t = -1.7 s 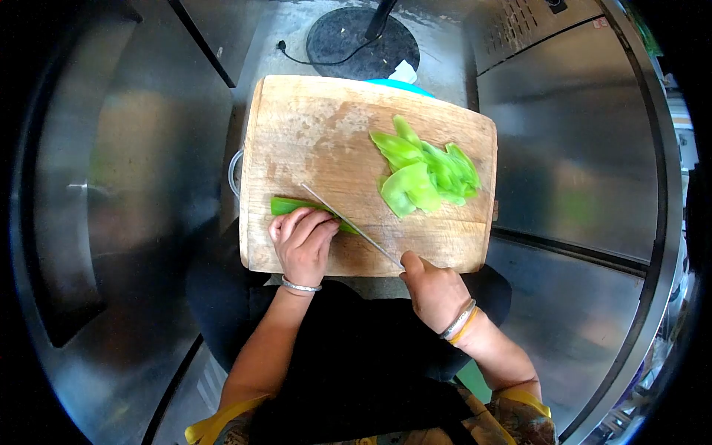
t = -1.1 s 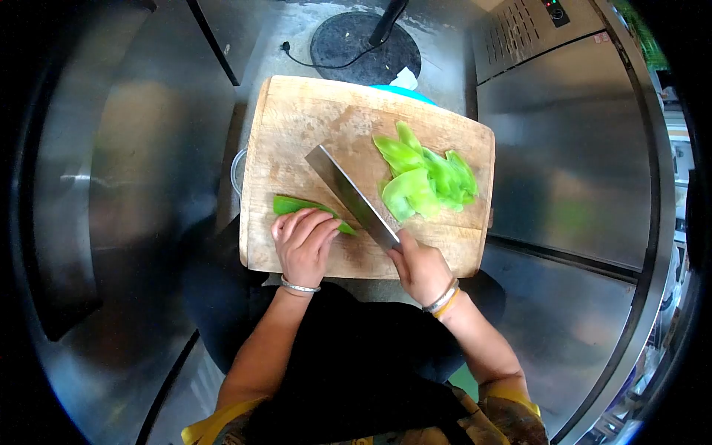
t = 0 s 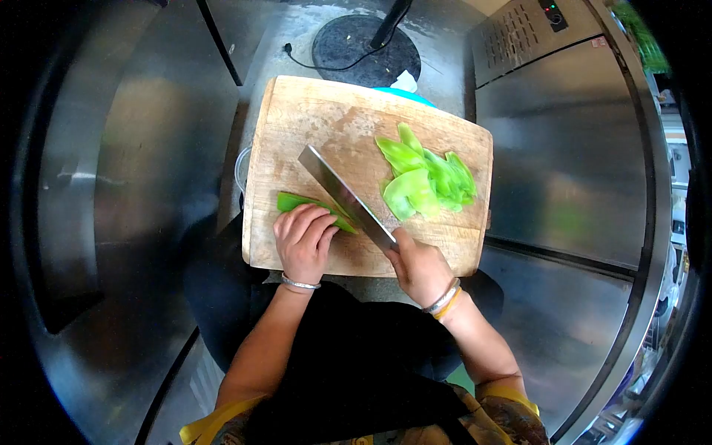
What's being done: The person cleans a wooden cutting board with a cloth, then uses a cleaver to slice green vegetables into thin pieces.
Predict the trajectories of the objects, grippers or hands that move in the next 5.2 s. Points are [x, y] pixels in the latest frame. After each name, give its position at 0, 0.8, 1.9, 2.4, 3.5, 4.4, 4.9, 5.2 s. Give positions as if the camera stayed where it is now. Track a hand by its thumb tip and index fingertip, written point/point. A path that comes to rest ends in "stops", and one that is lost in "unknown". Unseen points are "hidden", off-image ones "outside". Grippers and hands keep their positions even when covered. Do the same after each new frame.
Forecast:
steel cleaver with wooden handle: [349, 201] [333, 203] [326, 201] [335, 212] [330, 208] [337, 204] [331, 210] [329, 210]
left hand: [334, 228]/[334, 220] [333, 227]/[330, 219] [327, 226]/[325, 218] [319, 224]/[318, 214] [318, 223]/[316, 216] [315, 222]/[314, 214] stops
right hand: [388, 253]/[395, 240] [375, 246]/[379, 233] [368, 244]/[375, 233] [383, 260]/[389, 250] [375, 254]/[384, 244] [380, 253]/[388, 240] [379, 259]/[384, 247] [376, 258]/[383, 248]

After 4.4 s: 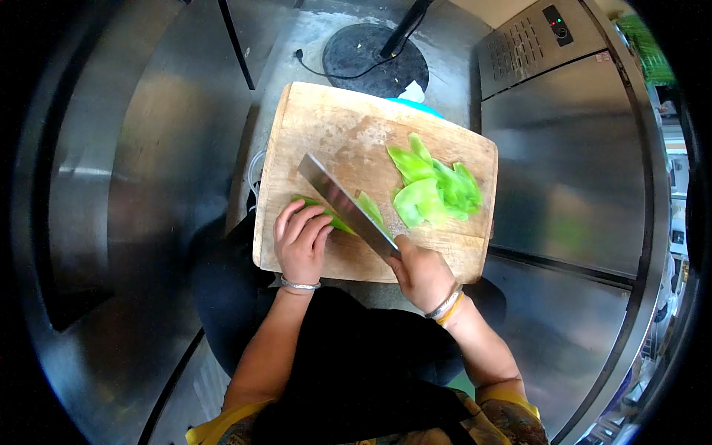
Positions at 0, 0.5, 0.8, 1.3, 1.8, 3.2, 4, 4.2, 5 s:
steel cleaver with wooden handle: [350, 210] [344, 216] [343, 216] [342, 198] [339, 214] [334, 209] [335, 197] [334, 206] [330, 208]
left hand: [328, 227]/[327, 219] [325, 226]/[325, 219] [325, 227]/[324, 219] [326, 227]/[326, 219] [322, 225]/[323, 219] [315, 223]/[314, 216] stops
right hand: [391, 258]/[399, 246] [390, 264]/[396, 253] [387, 263]/[394, 254] [377, 246]/[385, 234] [383, 260]/[391, 250] [377, 257]/[383, 245] [372, 247]/[379, 235] [376, 254]/[382, 243] [376, 256]/[382, 245]

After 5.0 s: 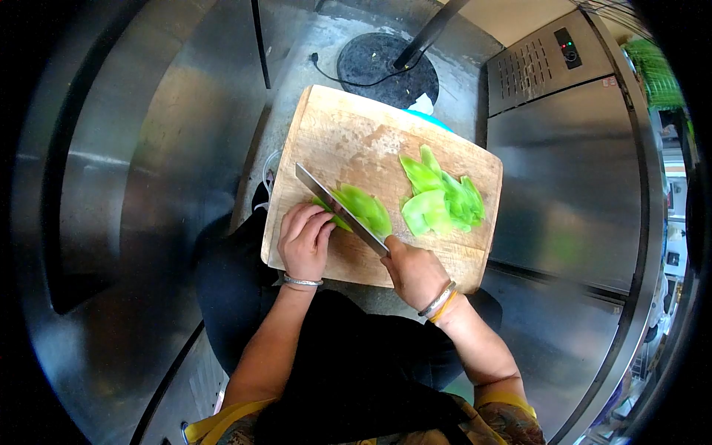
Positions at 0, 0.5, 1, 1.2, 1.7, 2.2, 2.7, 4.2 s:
steel cleaver with wooden handle: [344, 211] [344, 212] [344, 197] [346, 207] [345, 210] [348, 194] [343, 212] [345, 210]
right hand: [385, 260]/[392, 250] [386, 259]/[391, 247] [375, 247]/[380, 235] [386, 256]/[392, 245] [384, 258]/[390, 246] [378, 247]/[385, 235] [382, 260]/[387, 249] [385, 257]/[391, 246]

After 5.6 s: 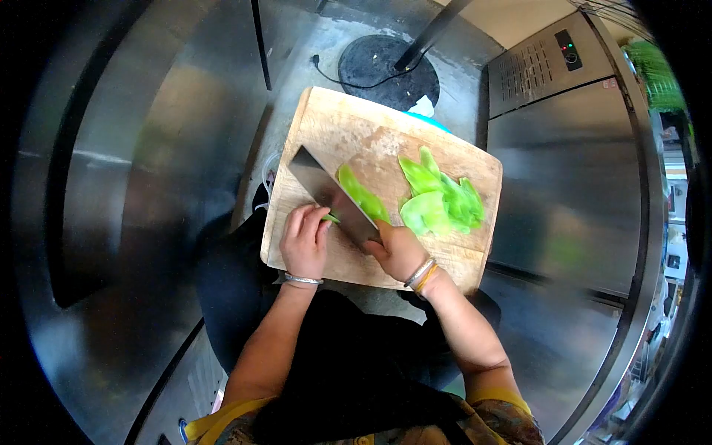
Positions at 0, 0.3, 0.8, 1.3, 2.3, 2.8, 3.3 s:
steel cleaver with wooden handle: [337, 200] [439, 216] [497, 231] [509, 242] [418, 294] [448, 299] [474, 305]
green vegetable stalk piece: [329, 218] [318, 219] [391, 182] [517, 413] hidden hidden [397, 214]
left hand: [324, 223]/[324, 212] [319, 222]/[318, 212] [390, 190]/[389, 183] [508, 418]/[524, 404] [381, 255]/[423, 257] [413, 228]/[434, 223] [393, 207]/[400, 185]
right hand: [369, 246]/[375, 231] [435, 257]/[434, 250] [484, 261]/[483, 251] [495, 264]/[495, 251] [427, 324]/[417, 318] [443, 337]/[433, 330] [461, 338]/[453, 331]

